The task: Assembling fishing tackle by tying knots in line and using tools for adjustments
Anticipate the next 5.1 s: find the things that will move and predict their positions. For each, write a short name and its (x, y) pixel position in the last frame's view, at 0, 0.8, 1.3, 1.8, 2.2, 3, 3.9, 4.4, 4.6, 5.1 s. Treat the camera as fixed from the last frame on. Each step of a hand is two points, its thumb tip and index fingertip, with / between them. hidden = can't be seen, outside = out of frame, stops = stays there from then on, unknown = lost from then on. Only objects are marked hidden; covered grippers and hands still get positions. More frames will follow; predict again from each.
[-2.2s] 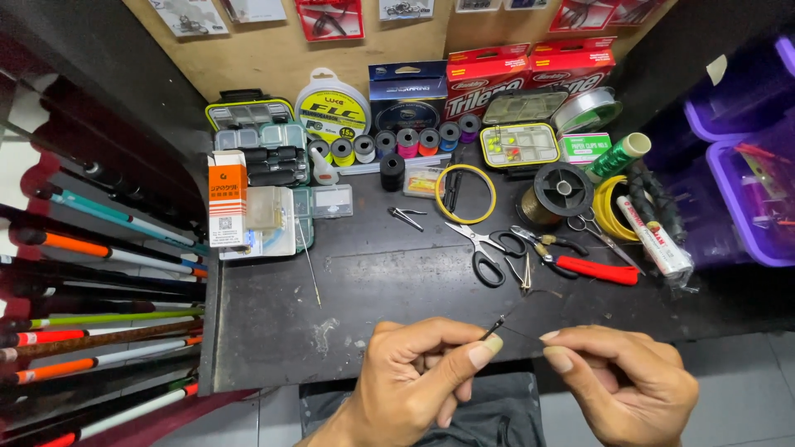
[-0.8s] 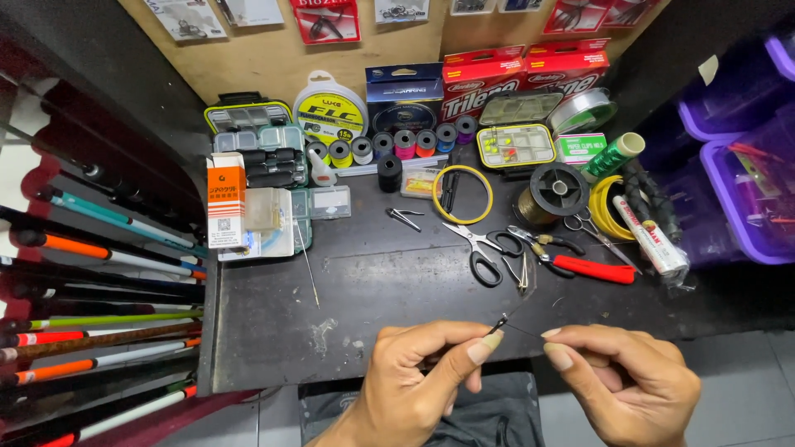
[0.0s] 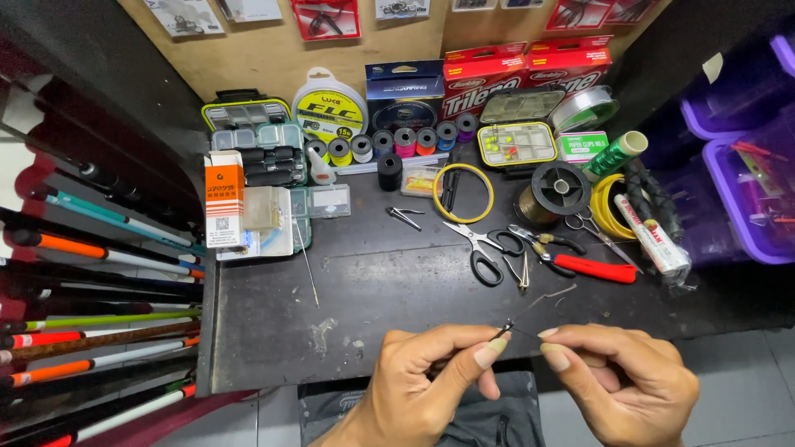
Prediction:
thin black stick with metal tip: (501, 332) (476, 351) (475, 338) hidden hidden hidden (430, 343) (441, 350) (443, 354) (448, 363)
thin dark fishing line: (532, 305) (539, 304) (531, 297) (516, 280) (503, 264) (505, 265) (510, 264) (524, 273) (534, 286) (545, 293)
left hand: (493, 351)/(511, 340) (505, 353)/(498, 333) (492, 331)/(488, 299) (472, 313)/(489, 292) (464, 303)/(475, 282) (466, 301)/(477, 279) (468, 301)/(479, 279) (482, 315)/(495, 291) (490, 326)/(504, 302) (501, 337)/(514, 314)
right hand: (546, 344)/(550, 334) (536, 339)/(542, 329) (531, 329)/(533, 323) (536, 327)/(525, 311) (511, 305)/(491, 283) (508, 297)/(508, 292) (557, 293)/(568, 267) (556, 256)/(570, 223) (525, 234)/(529, 213) (506, 244)/(511, 225)

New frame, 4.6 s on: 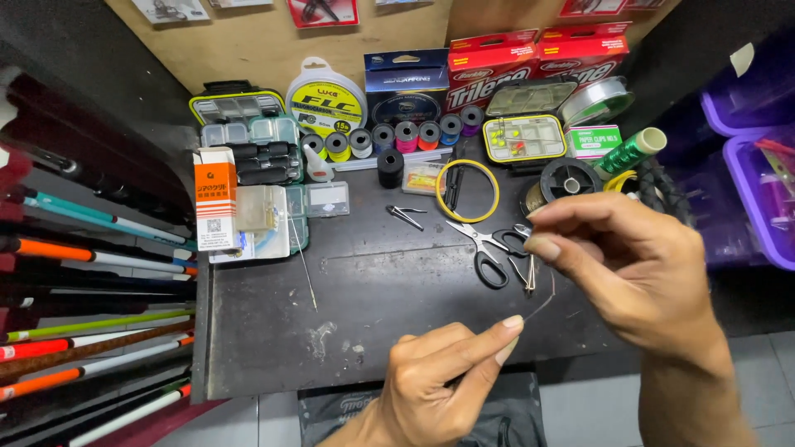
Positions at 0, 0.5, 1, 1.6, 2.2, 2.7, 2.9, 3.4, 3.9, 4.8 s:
thin black stick with metal tip: (449, 373) (455, 383) (445, 390) (425, 367) (424, 367) (427, 375) (430, 375) (430, 377) (429, 371) (495, 333)
thin dark fishing line: (547, 302) (558, 309) (546, 304) (505, 285) (499, 283) (510, 288) (510, 290) (514, 297) (522, 296) (530, 301)
left hand: (499, 342)/(515, 320) (510, 355)/(525, 333) (498, 348)/(511, 326) (470, 327)/(483, 307) (464, 325)/(477, 301) (467, 332)/(483, 311) (470, 333)/(486, 309) (473, 336)/(486, 312) (480, 348)/(493, 316) (482, 354)/(494, 311)
right hand: (537, 244)/(542, 221) (516, 253)/(521, 233) (504, 254)/(508, 243) (555, 317)/(554, 303) (506, 365)/(471, 346) (518, 312)/(497, 298) (522, 300)/(506, 299) (534, 301)/(519, 296) (546, 329)/(533, 265) (552, 326)/(538, 257)

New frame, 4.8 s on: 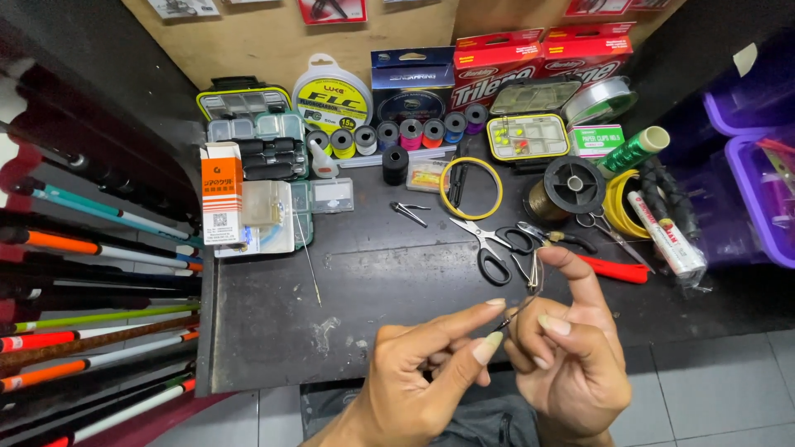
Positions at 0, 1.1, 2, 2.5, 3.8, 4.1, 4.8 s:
thin black stick with metal tip: (499, 327) (506, 335) (495, 330) (471, 356) (443, 378) (453, 376) (450, 383)
left hand: (487, 347)/(499, 305) (496, 355)/(502, 351) (497, 346)/(495, 339) (497, 345)/(503, 330) (492, 344)/(506, 320) (496, 338)/(512, 315) (484, 341)/(507, 321)
right hand: (556, 321)/(542, 253) (554, 323)/(539, 257) (553, 325)/(541, 255) (553, 324)/(542, 255) (572, 324)/(524, 246) (594, 306)/(582, 284) (593, 333)/(585, 323)

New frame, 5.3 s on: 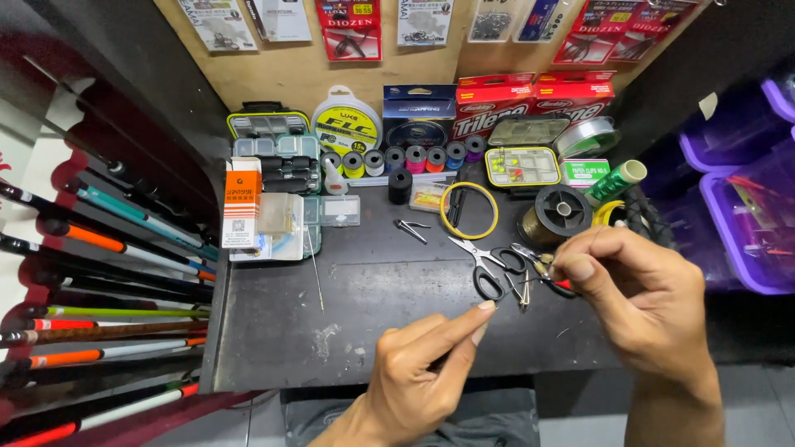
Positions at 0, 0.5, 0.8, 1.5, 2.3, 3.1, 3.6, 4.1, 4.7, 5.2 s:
thin black stick with metal tip: (437, 363) (415, 345) (409, 345) (421, 352) (410, 344) (418, 344) (411, 338) (409, 333) (462, 295) (461, 299)
thin dark fishing line: (518, 283) (497, 278) (495, 276) (507, 283) (494, 271) (495, 285) (491, 286) (490, 279) (485, 281) (487, 287)
left hand: (474, 330)/(487, 306) (458, 320)/(469, 296) (452, 319)/(462, 295) (462, 323)/(474, 299) (448, 315)/(460, 291) (461, 325)/(473, 302) (457, 328)/(467, 303) (456, 319)/(463, 295) (452, 314)/(460, 291) (447, 317)/(461, 293)
right hand: (572, 258)/(567, 275) (544, 265)/(537, 280) (567, 246)/(565, 269) (530, 251)/(530, 263) (520, 276)/(501, 249) (500, 325)/(493, 323) (501, 324)/(496, 320) (494, 327)/(495, 319) (499, 314)/(499, 307) (517, 320)/(517, 315)

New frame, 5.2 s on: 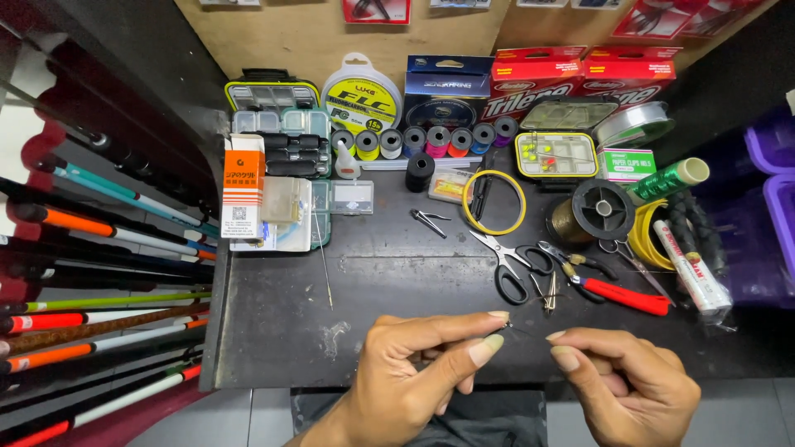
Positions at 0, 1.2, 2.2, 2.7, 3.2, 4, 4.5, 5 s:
thin black stick with metal tip: (502, 328) (475, 356) (442, 378) (441, 379) (441, 379) hidden hidden hidden
thin dark fishing line: (528, 309) (537, 311) (533, 306) (536, 304) (535, 306) (526, 342) (528, 308) (532, 304)
right hand: (558, 344)/(558, 338) (559, 348)/(564, 340) (558, 358)/(540, 331) (540, 347)/(508, 321) (585, 343)/(546, 293) (574, 389)/(546, 384) (503, 350)/(497, 315) (595, 374)/(586, 377)

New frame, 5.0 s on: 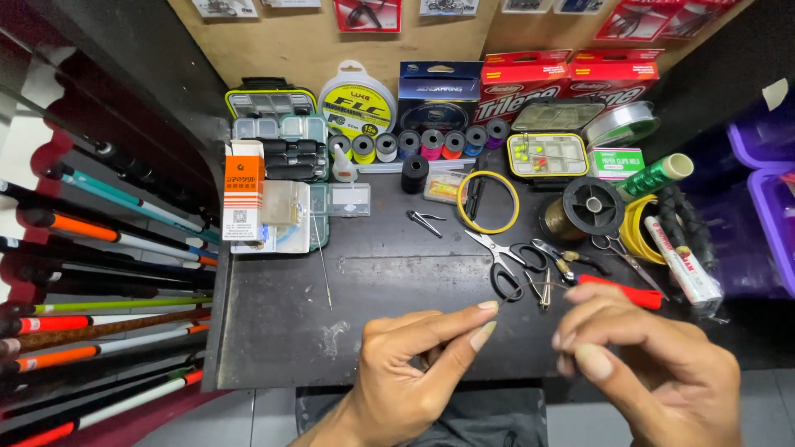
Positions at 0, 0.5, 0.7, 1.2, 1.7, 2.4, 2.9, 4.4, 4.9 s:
thin black stick with metal tip: hidden (433, 361) (433, 365) (439, 363) (439, 361) (499, 333) (497, 333) (497, 347) (490, 301)
thin dark fishing line: (519, 291) (516, 292) (519, 294) (525, 304) (529, 309) (530, 316) (529, 315) (535, 311) (518, 279)
left hand: (484, 334)/(493, 310) (480, 330)/(492, 307) (481, 332)/(494, 308) (478, 329)/(497, 308) (490, 342)/(502, 315) (491, 350)/(500, 309) (492, 353)/(498, 353) (530, 349)/(523, 336) (501, 317)/(502, 320)
right hand: (579, 354)/(572, 359) (553, 333)/(488, 292) (532, 311)/(514, 312) (543, 312)/(538, 309) (556, 314)/(544, 296) (564, 343)/(563, 264) (560, 344)/(558, 266) (565, 321)/(533, 260) (560, 334)/(534, 349)

